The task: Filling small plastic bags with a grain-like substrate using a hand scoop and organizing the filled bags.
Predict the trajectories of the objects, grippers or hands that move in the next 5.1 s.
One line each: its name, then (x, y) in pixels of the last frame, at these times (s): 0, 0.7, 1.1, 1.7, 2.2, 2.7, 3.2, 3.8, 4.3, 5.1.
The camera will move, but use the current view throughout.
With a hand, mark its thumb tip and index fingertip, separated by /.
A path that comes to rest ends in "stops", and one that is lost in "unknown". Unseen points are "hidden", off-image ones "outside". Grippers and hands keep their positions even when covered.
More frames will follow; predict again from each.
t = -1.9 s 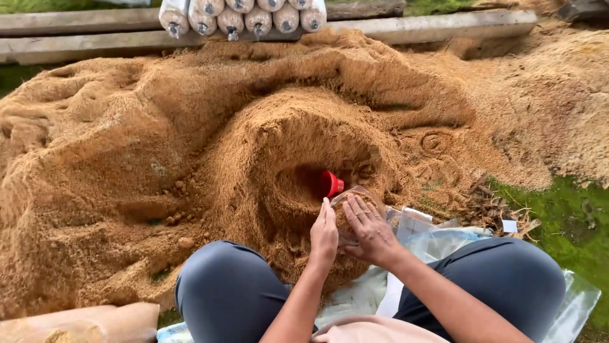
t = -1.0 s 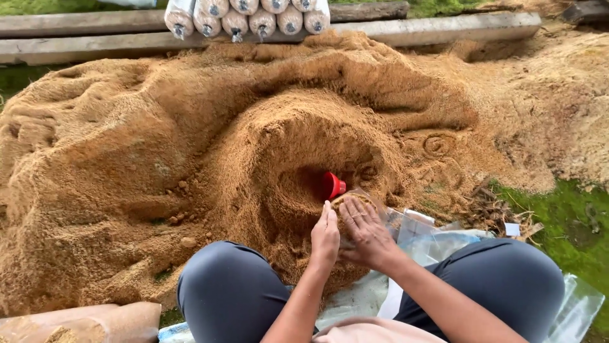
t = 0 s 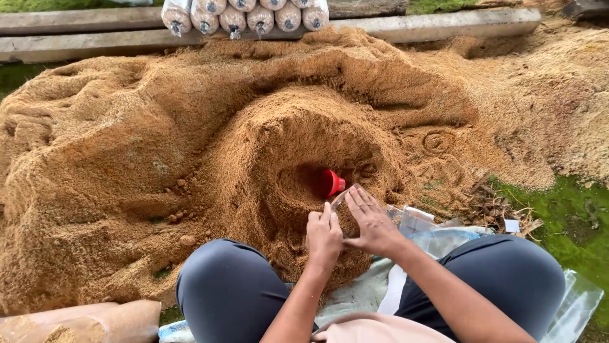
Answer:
left hand: (336, 213)/(327, 203) (331, 218)/(323, 199) (329, 217)/(323, 197) (332, 219)/(330, 192) (331, 220)/(330, 192) (326, 223)/(322, 197) (330, 222)/(326, 194) (328, 223)/(325, 194) (330, 222)/(326, 195) (326, 217)/(322, 190)
right hand: (343, 243)/(348, 194) (353, 212)/(344, 210) (370, 221)/(356, 211) (342, 206)/(337, 205) (344, 224)/(340, 224) (353, 217)/(349, 212) (334, 262)/(333, 212) (337, 247)/(345, 200) (335, 250)/(337, 204) (347, 223)/(337, 224)

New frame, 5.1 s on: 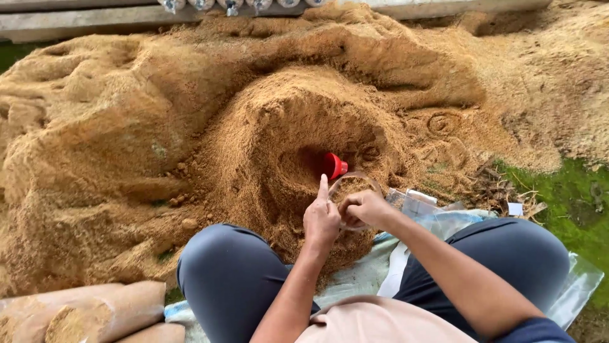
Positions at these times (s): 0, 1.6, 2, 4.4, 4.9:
clear plastic bag packed with substrate: (354, 200) (311, 158) (76, 205) hidden hidden
left hand: (328, 203)/(323, 177) (268, 142)/(261, 110) outside unknown

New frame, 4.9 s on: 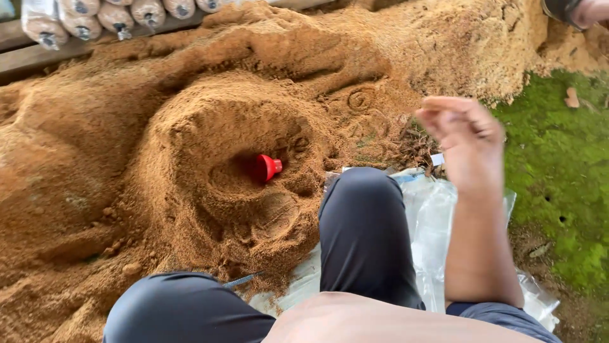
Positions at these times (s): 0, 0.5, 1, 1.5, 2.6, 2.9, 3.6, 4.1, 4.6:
clear plastic bag: hidden hidden (474, 226) (464, 203) (560, 107) (378, 53) (220, 182) (222, 168) (264, 165)
flat empty clear plastic bag: hidden (507, 215) (507, 215) (507, 215) (452, 148) (462, 166) stops
right hand: (443, 116)/(434, 102) (396, 162)/(395, 150) (480, 211)/(487, 205) (470, 198)/(469, 198) (509, 151)/(515, 148) (376, 133)/(369, 139) (295, 151)/(297, 161) (252, 162)/(256, 152) (284, 147)/(277, 139)

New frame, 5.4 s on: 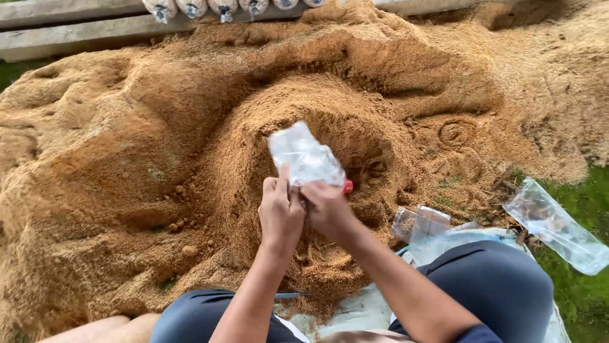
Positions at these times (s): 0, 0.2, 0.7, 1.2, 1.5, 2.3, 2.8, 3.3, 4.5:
red plastic scoop: (346, 187) (346, 187) (346, 187) (331, 182) (331, 109) (279, 114) (291, 169) (266, 173) (326, 206)
clear plastic bag: (306, 160) (317, 185) (240, 216) (227, 210) (225, 203) (229, 202) (227, 203) (214, 204) (274, 212)
left hand: (292, 183)/(284, 165) (333, 228)/(345, 199) (212, 212)/(218, 183) (205, 207)/(203, 185) (210, 200)/(206, 179) (212, 199)/(205, 179) (206, 198)/(198, 179) (203, 202)/(196, 180) (273, 198)/(270, 181)
right hand: (312, 198)/(297, 196) (307, 176)/(287, 173) (318, 145)/(312, 141) (333, 193)/(333, 178) (324, 117)/(333, 100) (287, 129)/(276, 109) (305, 171)/(287, 169) (281, 189)/(271, 185) (306, 195)/(317, 174)

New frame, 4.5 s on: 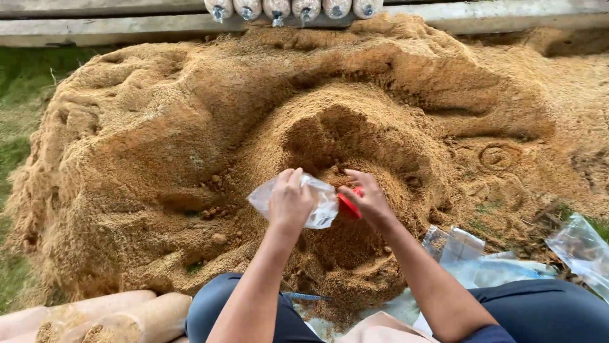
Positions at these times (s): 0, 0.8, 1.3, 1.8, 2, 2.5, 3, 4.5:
red plastic scoop: (350, 200) (345, 187) (380, 187) (383, 182) (390, 168) (356, 158) (358, 138) (381, 155)
clear plastic bag: (303, 200) (291, 177) (301, 173) (324, 172) (322, 173) (308, 184) (322, 168) (320, 175)
left hand: (304, 186)/(301, 171) (293, 198)/(296, 176) (311, 196)/(315, 169) (331, 191)/(324, 156) (334, 191)/(329, 161) (341, 190)/(325, 158) (325, 180)/(310, 148) (321, 191)/(311, 159)
right hand: (333, 187)/(343, 169) (343, 199)/(349, 181) (367, 187)/(377, 183) (395, 167)/(391, 173) (405, 152)/(402, 159) (340, 168)/(358, 147) (343, 146)/(359, 129) (393, 142)/(394, 147)

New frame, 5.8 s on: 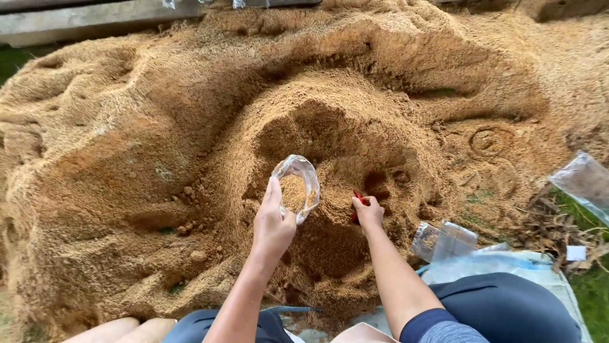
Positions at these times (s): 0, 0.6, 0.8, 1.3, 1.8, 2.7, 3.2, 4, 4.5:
red plastic scoop: (360, 206) (368, 176) (372, 160) (297, 184) (346, 150) (349, 195) (375, 176) (339, 172) (390, 198)
clear plastic bag: (296, 189) (293, 200) (290, 203) (266, 206) (285, 201) (292, 193) (294, 208) (295, 211) (306, 217)
left hand: (286, 212)/(272, 175) (287, 223)/(273, 184) (286, 224)/(274, 186) (284, 221)/(269, 187) (277, 230)/(265, 190) (281, 219)/(277, 189) (298, 228)/(288, 189) (294, 237)/(278, 199) (289, 253)/(287, 217)
right hand: (352, 198)/(361, 199) (380, 176)/(380, 175) (386, 156)/(385, 156) (288, 200)/(292, 182) (337, 164)/(348, 145) (356, 194)/(353, 185) (387, 173)/(389, 168) (327, 185)/(341, 170) (320, 195)/(320, 195)

